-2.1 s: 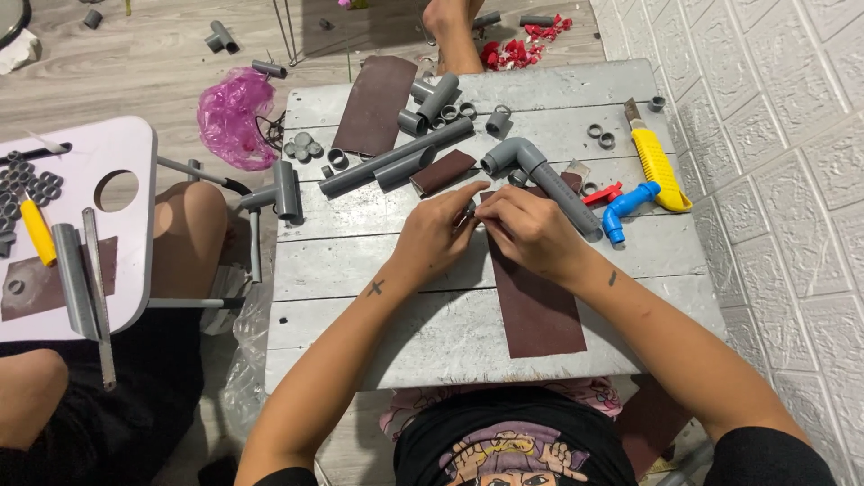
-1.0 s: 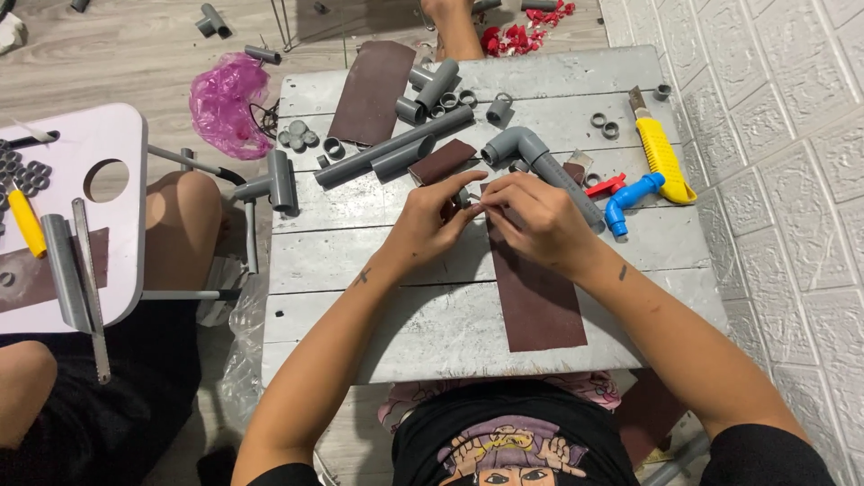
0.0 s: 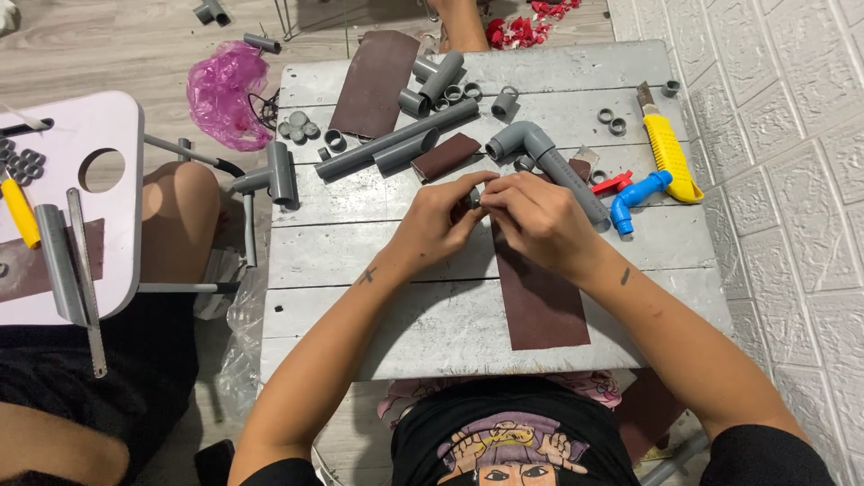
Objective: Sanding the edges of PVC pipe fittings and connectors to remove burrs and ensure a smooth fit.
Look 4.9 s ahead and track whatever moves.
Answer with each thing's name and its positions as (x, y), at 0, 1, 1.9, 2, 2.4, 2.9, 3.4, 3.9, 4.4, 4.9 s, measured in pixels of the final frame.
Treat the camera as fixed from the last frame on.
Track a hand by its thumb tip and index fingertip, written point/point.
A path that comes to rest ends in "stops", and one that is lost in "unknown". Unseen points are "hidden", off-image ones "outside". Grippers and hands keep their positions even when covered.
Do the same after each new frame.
small folded scrap of sandpaper: hidden (485, 207) (495, 193) (498, 190) (493, 197) (500, 203) hidden hidden hidden hidden
left hand: (484, 209)/(496, 173) (482, 208)/(491, 167) (482, 205)/(474, 174) (480, 201)/(473, 182) (469, 198)/(483, 166) (500, 216)/(492, 170) (490, 210)/(498, 178) (489, 210)/(499, 180) (491, 207)/(499, 179) (487, 202)/(494, 176)
right hand: (487, 198)/(488, 200) (492, 201)/(493, 206) (507, 189)/(507, 191) (507, 193)/(507, 194) (499, 202)/(505, 200) (503, 196)/(506, 198) (503, 198)/(500, 202) stops

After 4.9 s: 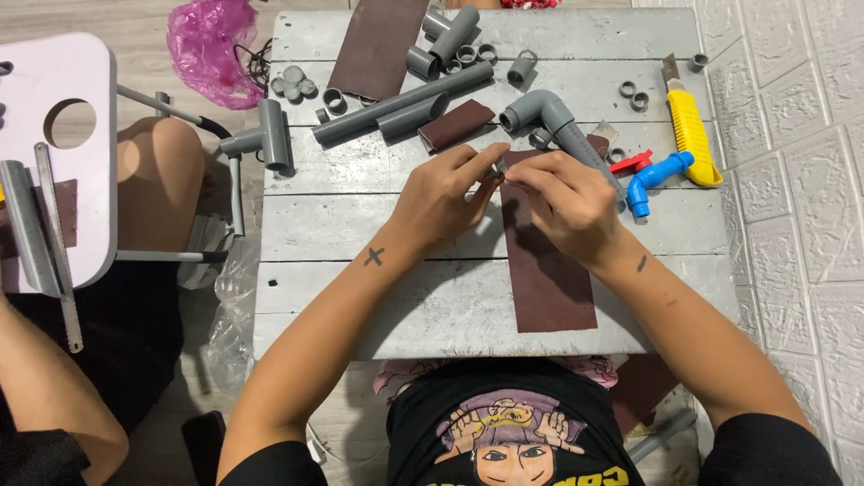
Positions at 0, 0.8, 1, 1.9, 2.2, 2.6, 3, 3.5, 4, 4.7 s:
short gray PVC ring: (497, 170) (496, 170) (495, 171) (466, 144) (445, 75) (458, 91) (466, 95) (471, 93) (479, 92) (468, 92)
small folded scrap of sandpaper: hidden hidden hidden (516, 131) (495, 71) (487, 88) (482, 103) (482, 106) (486, 98) hidden
left hand: (494, 174)/(505, 146) (495, 177)/(507, 148) (493, 174)/(505, 147) (482, 142)/(472, 143) (420, 60)/(448, 57) (442, 91)/(460, 69) (456, 97)/(466, 69) (466, 95)/(476, 70) (476, 96)/(488, 70) (462, 94)/(478, 73)
right hand: (519, 165)/(508, 173) (512, 161)/(507, 170) (511, 164)/(507, 173) (531, 137)/(529, 131) (511, 84)/(502, 78) (488, 95)/(492, 114) (481, 106)/(486, 134) (483, 115)/(491, 143) (489, 102)/(488, 140) (474, 115)/(478, 151)

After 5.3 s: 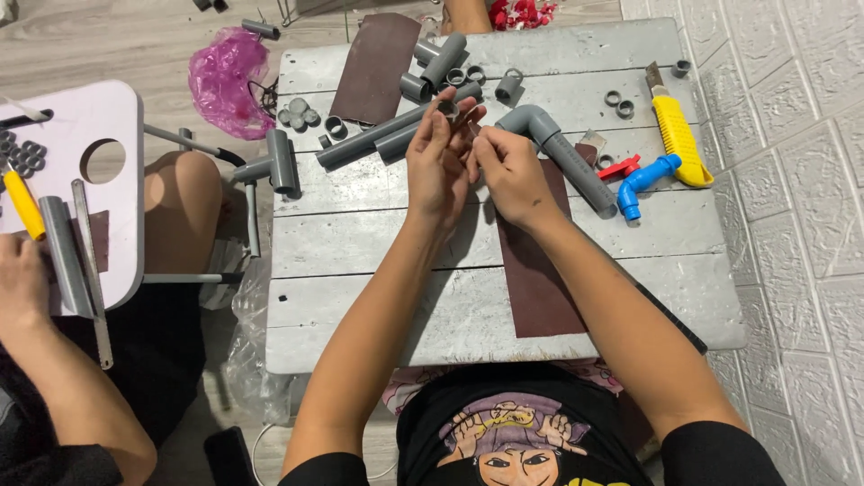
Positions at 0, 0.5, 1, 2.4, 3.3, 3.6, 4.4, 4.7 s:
short gray PVC ring: (448, 109) (466, 119) (468, 120) (468, 115) (473, 116) (468, 115) (468, 115) (475, 118)
left hand: (436, 114)/(453, 90) (453, 122)/(469, 99) (463, 124)/(476, 102) (463, 122)/(479, 97) (466, 123)/(483, 100) (460, 121)/(477, 98) (461, 121)/(476, 98) (471, 125)/(485, 103)

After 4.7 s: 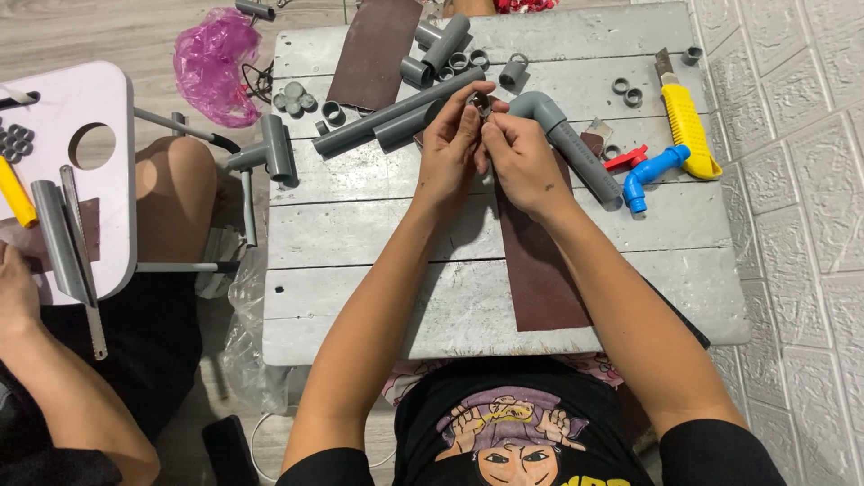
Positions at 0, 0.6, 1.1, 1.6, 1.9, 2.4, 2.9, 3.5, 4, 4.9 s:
short gray PVC ring: (479, 101) (471, 98) (473, 98) (471, 102) (471, 101) (449, 91) (467, 120) (393, 98) (451, 130) (478, 139)
small gray PVC ring: hidden hidden hidden hidden hidden hidden (527, 140) (512, 147) (497, 153) (495, 142)
small folded scrap of sandpaper: (485, 113) (480, 113) (482, 111) (480, 112) (478, 112) (481, 106) (567, 101) hidden hidden hidden
left hand: (475, 108)/(490, 85) (466, 104)/(482, 82) (472, 105)/(484, 81) (470, 109)/(482, 85) (468, 108)/(482, 84) (434, 94)/(454, 71) (446, 115)/(478, 102) (376, 95)/(387, 72) (461, 137)/(455, 113) (481, 159)/(478, 114)
right hand: (486, 123)/(483, 158) (481, 130)/(476, 162) (482, 123)/(479, 154) (480, 124)/(476, 154) (478, 125)/(473, 154) (487, 119)/(476, 144) (576, 118)/(603, 150) (526, 147)/(533, 135) (500, 141)/(503, 133) (486, 146)/(489, 134)

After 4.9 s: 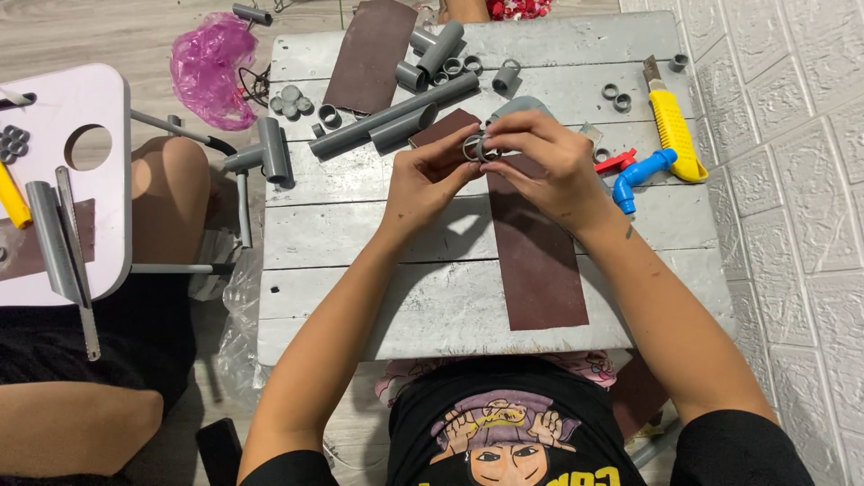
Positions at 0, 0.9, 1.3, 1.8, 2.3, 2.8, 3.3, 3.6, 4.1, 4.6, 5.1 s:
short gray PVC ring: (474, 147) (461, 153) (466, 159) (470, 146) (467, 146) (467, 149) (466, 143) (456, 159) hidden hidden hidden
small gray PVC ring: (490, 150) (480, 156) (484, 162) (485, 155) (482, 149) (482, 150) (479, 156) (478, 176) hidden hidden hidden
left hand: (477, 167)/(474, 124) (478, 162)/(475, 137) (481, 169)/(475, 141) (466, 159)/(475, 131) (467, 150)/(473, 131) (467, 146)/(476, 140) (469, 146)/(471, 128) (441, 115)/(450, 88) (356, 21)/outside outside (500, 90)/(499, 85)
right hand: (481, 155)/(485, 143) (479, 163)/(485, 145) (484, 158)/(488, 152) (486, 148)/(490, 136) (484, 146)/(477, 147) (485, 161)/(486, 148) (477, 166)/(473, 150) (495, 137)/(520, 71) (462, 150)/(455, 22) (444, 81)/outside (489, 156)/(486, 126)

